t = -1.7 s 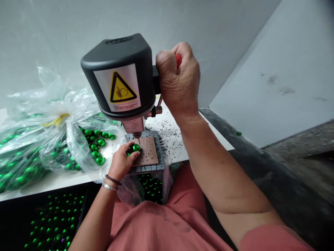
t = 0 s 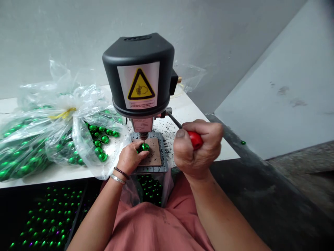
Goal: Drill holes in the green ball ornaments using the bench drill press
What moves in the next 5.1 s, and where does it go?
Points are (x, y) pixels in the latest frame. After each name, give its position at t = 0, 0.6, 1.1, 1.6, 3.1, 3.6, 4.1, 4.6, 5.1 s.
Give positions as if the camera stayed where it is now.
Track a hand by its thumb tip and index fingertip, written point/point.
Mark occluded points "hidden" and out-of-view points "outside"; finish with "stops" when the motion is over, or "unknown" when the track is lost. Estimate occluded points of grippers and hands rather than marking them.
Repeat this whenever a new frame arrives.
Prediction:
drill press lever with red knob: (194, 139) (188, 147) (205, 90) (205, 92) (202, 71) (196, 137) (193, 144) (188, 150) (205, 85)
green ball ornament: (146, 148) (145, 148) (145, 157) hidden hidden hidden hidden hidden hidden
green ball ornament: hidden hidden (136, 159) hidden (146, 148) (145, 148) (146, 148) (145, 148) (143, 154)
left hand: (147, 151)/(146, 143) (147, 152)/(145, 144) (146, 162)/(146, 152) unknown
right hand: (179, 133)/(183, 133) (175, 145)/(177, 143) (191, 81)/(191, 95) (188, 81)/(191, 94) (183, 61)/(193, 76) (181, 127)/(186, 129) (179, 136)/(183, 135) (176, 144)/(177, 145) (191, 73)/(189, 87)

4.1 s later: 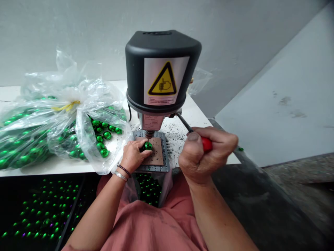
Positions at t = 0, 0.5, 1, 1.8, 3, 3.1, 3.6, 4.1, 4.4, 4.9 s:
drill press lever with red knob: (206, 144) (197, 151) (227, 84) (227, 85) (229, 88) (228, 88) (226, 74) (217, 61) stops
green ball ornament: hidden hidden hidden hidden (139, 148) (140, 151) (140, 148) (143, 144) (145, 144) (148, 146)
green ball ornament: hidden hidden hidden hidden hidden hidden (131, 151) (136, 157) hidden hidden
left hand: (150, 151)/(149, 142) (150, 151)/(148, 141) (149, 158)/(149, 147) (106, 145)/(100, 139) (142, 153)/(141, 145) (143, 154)/(141, 145) (141, 152)/(141, 146) (146, 146)/(145, 142) (150, 148)/(148, 143) (151, 150)/(149, 141)
right hand: (190, 136)/(196, 135) (185, 144)/(186, 145) (214, 71)/(208, 86) (214, 71)/(208, 86) (217, 73)/(212, 89) (217, 73)/(212, 89) (213, 57)/(213, 79) (205, 43)/(209, 67) stops

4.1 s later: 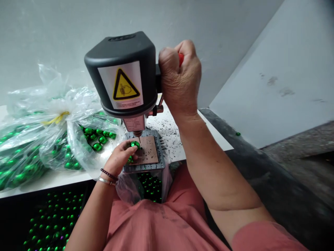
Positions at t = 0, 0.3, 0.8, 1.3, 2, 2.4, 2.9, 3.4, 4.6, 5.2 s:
drill press lever with red knob: (180, 59) (181, 58) (181, 59) (184, 130) (181, 140) (178, 144) (187, 105) (188, 106) (180, 58) (182, 63)
green ball ornament: (135, 145) (138, 145) (142, 146) (141, 146) (142, 147) (142, 146) (141, 163) hidden hidden hidden
green ball ornament: (130, 159) hidden hidden hidden hidden hidden (133, 164) (126, 155) (139, 146) (141, 146)
left hand: (138, 147)/(137, 143) (143, 148)/(141, 143) (144, 149)/(142, 141) (144, 150)/(143, 143) (144, 150)/(141, 143) (144, 150)/(141, 144) (143, 168)/(145, 162) (128, 145)/(128, 147) (143, 149)/(140, 140) (145, 149)/(144, 145)
right hand: (165, 43)/(175, 65) (164, 44)/(175, 65) (164, 44)/(175, 65) (171, 121)/(176, 126) (170, 135)/(170, 133) (168, 140)/(169, 139) (174, 98)/(175, 106) (173, 99)/(176, 106) (161, 51)/(174, 63) (164, 54)/(174, 70)

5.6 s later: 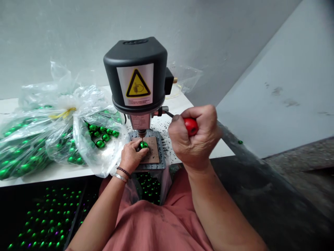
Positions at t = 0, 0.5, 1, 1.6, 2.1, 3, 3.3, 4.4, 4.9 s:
drill press lever with red knob: (190, 126) (188, 134) (185, 140) (194, 87) (196, 88) (194, 75) (189, 63) (189, 64) (196, 106)
green ball ornament: hidden hidden hidden hidden hidden (125, 143) (133, 144) (143, 145) (144, 145)
green ball ornament: hidden hidden hidden hidden hidden (120, 153) (126, 157) hidden hidden
left hand: (147, 149)/(146, 141) (147, 149)/(146, 143) (147, 149)/(145, 144) (145, 155)/(145, 147) (108, 137)/(106, 133) (125, 143)/(127, 138) (136, 145)/(136, 143) (145, 148)/(143, 141) (146, 149)/(143, 143)
right hand: (177, 118)/(180, 123) (174, 127)/(177, 129) (174, 135)/(175, 133) (179, 77)/(183, 88) (179, 78)/(184, 87) (177, 67)/(184, 79) (173, 57)/(183, 70) (173, 54)/(183, 69) (180, 96)/(184, 105)

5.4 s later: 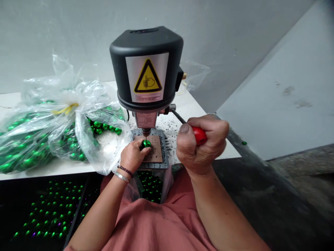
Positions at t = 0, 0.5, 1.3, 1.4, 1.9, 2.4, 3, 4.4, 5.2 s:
drill press lever with red knob: (198, 135) (195, 140) (209, 96) (211, 94) (210, 97) (210, 100) (211, 101) (200, 132) (194, 141)
green ball ornament: (147, 144) (146, 144) (145, 150) (146, 157) hidden hidden hidden hidden hidden
green ball ornament: hidden hidden (138, 153) (138, 158) (133, 149) (135, 145) (144, 145) stops
left hand: (148, 148)/(145, 141) (149, 147)/(146, 142) (147, 153)/(147, 148) (148, 162)/(150, 157) (123, 135)/(134, 140) (140, 148)/(135, 140) (146, 148)/(145, 139) (149, 147)/(148, 142) (149, 147)/(148, 143)
right hand: (182, 127)/(187, 127) (181, 133)/(184, 131) (195, 84)/(195, 96) (195, 84)/(195, 96) (192, 87)/(196, 97) (193, 90)/(197, 99) (194, 88)/(198, 98) (182, 122)/(189, 125) (180, 137)/(182, 134)

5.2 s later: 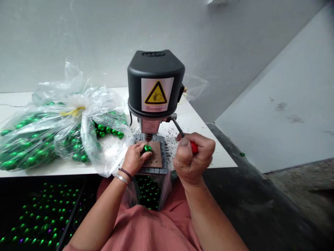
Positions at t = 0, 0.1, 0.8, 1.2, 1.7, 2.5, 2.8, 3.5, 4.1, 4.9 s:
drill press lever with red knob: (193, 147) (189, 151) (208, 101) (209, 102) (209, 103) (204, 80) (202, 77) (209, 104) (195, 144) (193, 148)
green ball ornament: (148, 149) (147, 148) (150, 177) hidden hidden hidden hidden hidden hidden hidden
green ball ornament: hidden hidden hidden hidden (121, 138) (143, 149) (143, 149) (148, 149) stops
left hand: (150, 152)/(148, 148) (150, 152)/(148, 148) (146, 165)/(147, 155) (120, 132)/(117, 130) (126, 139)/(123, 138) (143, 153)/(144, 147) (143, 153)/(144, 145) (149, 154)/(148, 147) stops
right hand: (180, 143)/(183, 140) (178, 146)/(180, 144) (195, 91)/(195, 99) (194, 91)/(194, 98) (194, 93)/(195, 99) (185, 70)/(197, 85) (183, 67)/(197, 81) (194, 93)/(198, 104) (183, 136)/(187, 136) (183, 139)/(182, 141)

